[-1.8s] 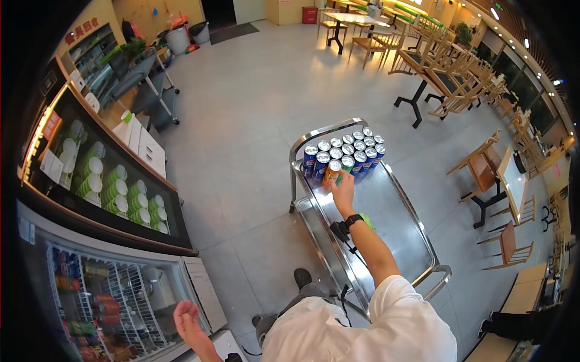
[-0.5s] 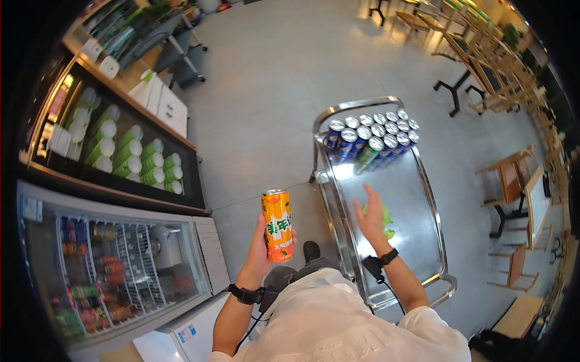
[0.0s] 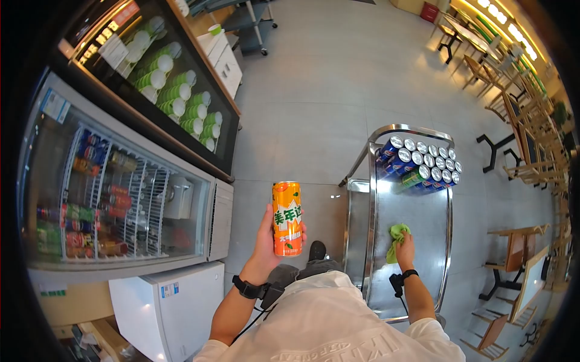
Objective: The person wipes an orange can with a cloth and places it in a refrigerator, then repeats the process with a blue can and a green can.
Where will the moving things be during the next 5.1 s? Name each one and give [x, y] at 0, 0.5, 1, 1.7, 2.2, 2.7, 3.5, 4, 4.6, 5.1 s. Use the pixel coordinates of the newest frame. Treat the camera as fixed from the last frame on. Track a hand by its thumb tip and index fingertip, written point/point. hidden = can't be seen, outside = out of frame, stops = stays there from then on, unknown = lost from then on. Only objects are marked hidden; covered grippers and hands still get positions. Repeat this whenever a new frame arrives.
orange soda can: [287, 218] [245, 216] [169, 243] [142, 241] [140, 240] [184, 234] [270, 242] [285, 231] [270, 234] [260, 234]
green cloth: [397, 241] [256, 234] [165, 261] [133, 264] [126, 245] [178, 259] [287, 256] [302, 270] [285, 277] [270, 268]
left hand: [266, 204]/[301, 211] [228, 214]/[251, 209] [153, 239]/[173, 228] [129, 234]/[145, 228] [131, 236]/[147, 228] [162, 223]/[183, 216] [242, 231]/[266, 219] [259, 219]/[293, 213] [246, 224]/[276, 217] [235, 219]/[265, 213]
right hand: [398, 241]/[403, 230] [260, 242]/[261, 228] [171, 255]/[168, 248] [139, 256]/[136, 251] [135, 228]/[136, 221] [184, 257]/[178, 248] [277, 248]/[289, 236] [294, 274]/[302, 262] [280, 272]/[285, 259] [268, 264]/[270, 249]

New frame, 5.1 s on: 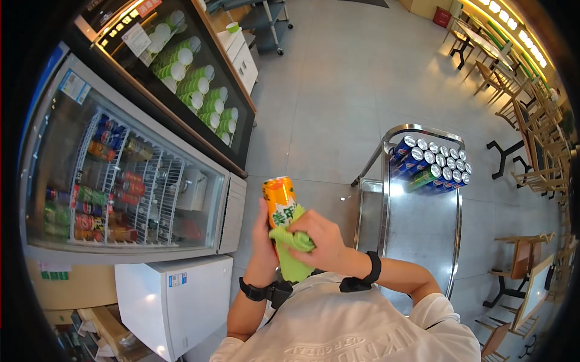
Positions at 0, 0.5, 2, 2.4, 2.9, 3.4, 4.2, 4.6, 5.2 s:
orange soda can: [283, 215] [239, 243] [276, 217] [258, 214] [283, 217] [324, 250] [292, 241] [294, 260] [290, 249]
green cloth: [293, 246] [204, 212] [328, 241] [335, 246] [338, 228] [334, 282] [324, 253] [309, 268] [331, 256]
left hand: [259, 200]/[288, 196] [217, 207]/[242, 204] [255, 202]/[276, 200] [233, 210]/[246, 195] [275, 219]/[279, 194] [336, 271]/[326, 222] [309, 256]/[286, 222] [310, 272]/[296, 234] [302, 265]/[291, 231]
right hand: [290, 244]/[294, 228] [233, 205]/[239, 189] [317, 233]/[317, 223] [315, 222]/[314, 219] [329, 216]/[323, 195] [320, 209]/[301, 221] [320, 237]/[318, 221] [315, 259]/[303, 252] [333, 243]/[326, 229]

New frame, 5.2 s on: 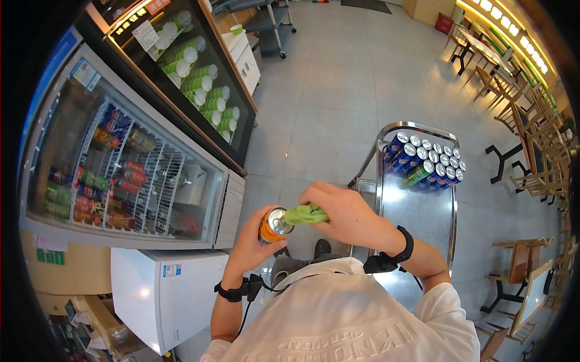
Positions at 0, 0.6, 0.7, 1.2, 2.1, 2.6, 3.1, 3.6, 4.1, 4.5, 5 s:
orange soda can: [275, 226] [289, 233] [289, 231] [286, 217] [285, 218] [203, 253] [161, 307] [161, 314] [179, 314] [173, 271] [155, 233]
green cloth: [305, 215] [314, 211] [315, 190] [313, 200] [405, 227] [388, 239] hidden hidden hidden hidden hidden
glass refrigerator door: [125, 165] [125, 165] [125, 165] [125, 165] [125, 165] [125, 165] [125, 165] [117, 161] [119, 159] [183, 81] [226, 46]
left hand: [288, 243]/[277, 209] [294, 253]/[293, 218] [295, 251]/[293, 217] [298, 238]/[292, 204] [293, 235]/[290, 206] [179, 242]/[203, 234] [145, 306]/[157, 298] [144, 314]/[155, 306] [160, 317]/[170, 306] [150, 269]/[166, 257] [135, 229]/[150, 219]
right hand: [316, 219]/[309, 203] [324, 222]/[311, 218] [324, 210]/[311, 205] [319, 219]/[308, 209] [404, 232]/[414, 226] [303, 212]/[303, 196] [139, 262]/[132, 262] [133, 254]/[130, 251] [170, 264]/[163, 260] [228, 221]/[232, 196] [267, 148]/[278, 131]

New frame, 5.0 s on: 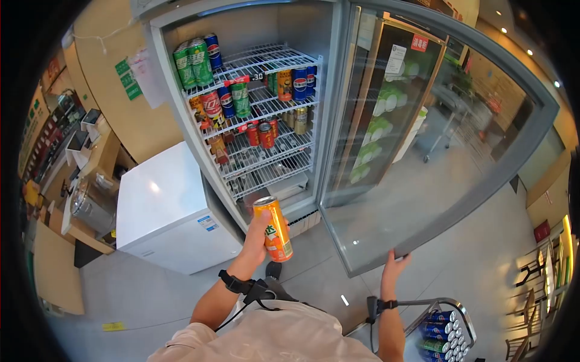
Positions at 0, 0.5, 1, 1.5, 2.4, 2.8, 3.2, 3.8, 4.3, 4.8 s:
orange soda can: [274, 230] [250, 151] [243, 50] [221, 47] [215, 51] stops
glass refrigerator door: [430, 140] [424, 121] [424, 121] [424, 121] [424, 121] [424, 121] [428, 132] [391, 117] [281, 76] [254, 102]
left hand: [262, 208]/[278, 212] [254, 158]/[259, 138] [171, 103]/[161, 96] [181, 104]/[165, 105] [179, 106]/[165, 107] [185, 111]/[174, 111] [175, 116]/[172, 113] [168, 116]/[170, 110] [145, 120]/[156, 110] [162, 140]/[165, 131]
right hand: [393, 252]/[409, 249] [251, 176]/[264, 147] [243, 49]/[247, 49] [219, 51]/[228, 46] [234, 43]/[244, 29] [481, 230]/[495, 235] [463, 217]/[451, 204] [339, 249]/[361, 218] [201, 180]/[214, 154] [194, 160]/[201, 135]

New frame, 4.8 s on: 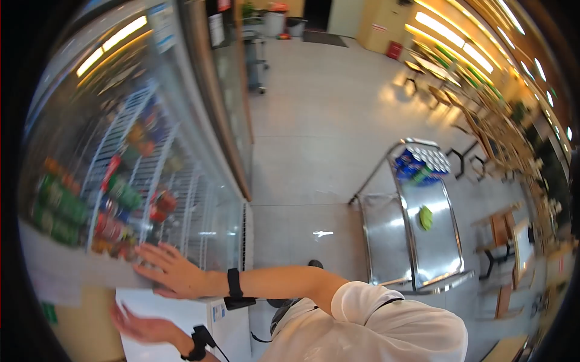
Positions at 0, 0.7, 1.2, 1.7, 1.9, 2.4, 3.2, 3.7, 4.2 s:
green cloth: [425, 217] [425, 217] [425, 217] [425, 217] [425, 217] [425, 214] [337, 227] [272, 257] [283, 225]
glass refrigerator door: [145, 172] [137, 190] stops
green soda can: [420, 176] [420, 176] [422, 174] [416, 182] [397, 199] [374, 211] [308, 225] [277, 263] [293, 254]
left hand: [126, 319]/[113, 309] [335, 205]/[328, 197] [360, 185]/[354, 181] [409, 180]/[405, 172] [415, 180]/[409, 178] [388, 178]/[399, 188] [314, 207]/[327, 203] [256, 267]/[272, 246] [260, 250]/[284, 237]
right hand: [164, 291]/[142, 264] [408, 174]/[416, 165] [430, 167]/[435, 167] [434, 172]/[439, 171] [430, 175]/[431, 170] [427, 211]/[431, 203] [358, 225]/[352, 209] [288, 269]/[281, 251] [286, 242]/[285, 220]

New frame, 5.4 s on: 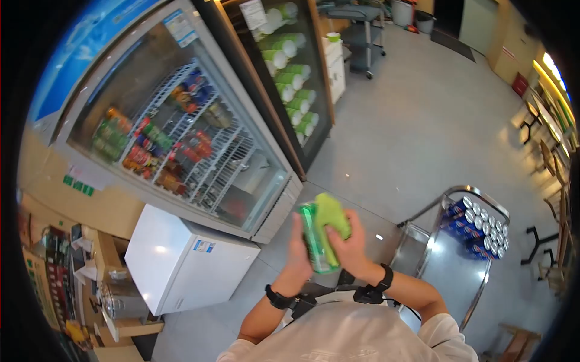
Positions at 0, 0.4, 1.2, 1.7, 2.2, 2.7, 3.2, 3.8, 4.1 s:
green cloth: [331, 220] [397, 219] [373, 264] [341, 259] [331, 242] [324, 242] [321, 235] [325, 263] [339, 288]
green soda can: [316, 238] [345, 251] [349, 232] [322, 233] [320, 235] [312, 239] [310, 253] [282, 240] [279, 248]
left hand: [299, 215]/[324, 217] [327, 217]/[347, 215] [333, 216]/[354, 221] [304, 218]/[332, 220] [307, 216]/[327, 217] [295, 218]/[323, 220] [291, 220]/[318, 221] [259, 230]/[281, 224] [268, 251]/[265, 220]
right hand: [327, 238]/[335, 223] [350, 227]/[362, 209] [354, 267]/[363, 249] [336, 262]/[342, 245] [332, 249]/[339, 230] [324, 253]/[329, 234] [319, 233]/[325, 219] [321, 257]/[322, 246] [329, 260]/[317, 261]

